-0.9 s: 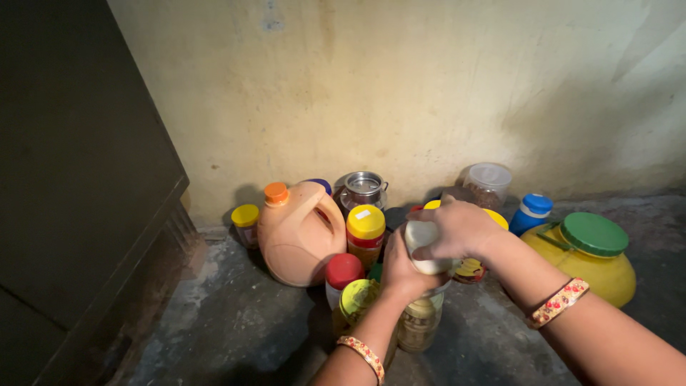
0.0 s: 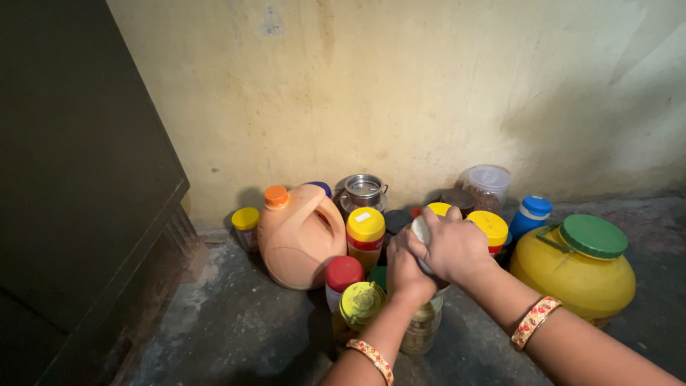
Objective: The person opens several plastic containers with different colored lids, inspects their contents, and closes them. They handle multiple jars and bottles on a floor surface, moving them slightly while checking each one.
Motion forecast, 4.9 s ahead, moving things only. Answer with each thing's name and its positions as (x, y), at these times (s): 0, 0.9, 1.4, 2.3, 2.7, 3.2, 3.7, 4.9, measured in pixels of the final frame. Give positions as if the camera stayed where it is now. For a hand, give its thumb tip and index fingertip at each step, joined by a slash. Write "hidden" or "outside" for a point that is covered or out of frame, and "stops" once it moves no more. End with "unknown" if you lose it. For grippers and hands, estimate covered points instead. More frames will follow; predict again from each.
white-lidded plastic jar: (426, 244) (440, 238) (469, 250) (462, 323) (465, 337) (465, 329) stops
left hand: (454, 268)/(417, 226) (470, 260)/(420, 219) (482, 277)/(443, 230) (461, 320)/(441, 285) (458, 337)/(445, 293) (456, 334)/(449, 284) (435, 270)/(443, 237) (421, 253)/(423, 232)
right hand: (405, 236)/(428, 212) (417, 233)/(447, 206) (446, 236)/(477, 208) (459, 301)/(470, 273) (457, 314)/(471, 286) (456, 293)/(463, 284) (444, 253)/(446, 234) (423, 251)/(426, 228)

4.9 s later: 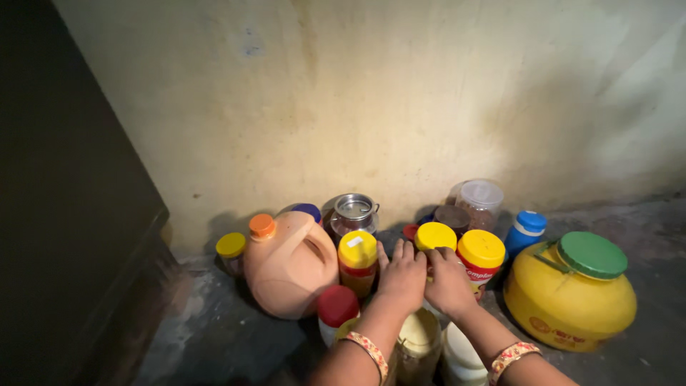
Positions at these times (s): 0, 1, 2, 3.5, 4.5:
red-labelled Complan jar: (477, 272) (474, 278) (450, 227) (360, 250) (367, 237)
yellow Complan jar lid: (481, 248) (476, 253) (465, 190) (408, 250) (439, 246)
left hand: (418, 277)/(419, 255) (466, 290)/(462, 254) (472, 234)/(433, 182) (378, 276)/(382, 215) (372, 261)/(372, 203)
right hand: (420, 276)/(422, 251) (465, 274)/(487, 249) (440, 192)/(480, 170) (394, 270)/(415, 211) (428, 266)/(440, 215)

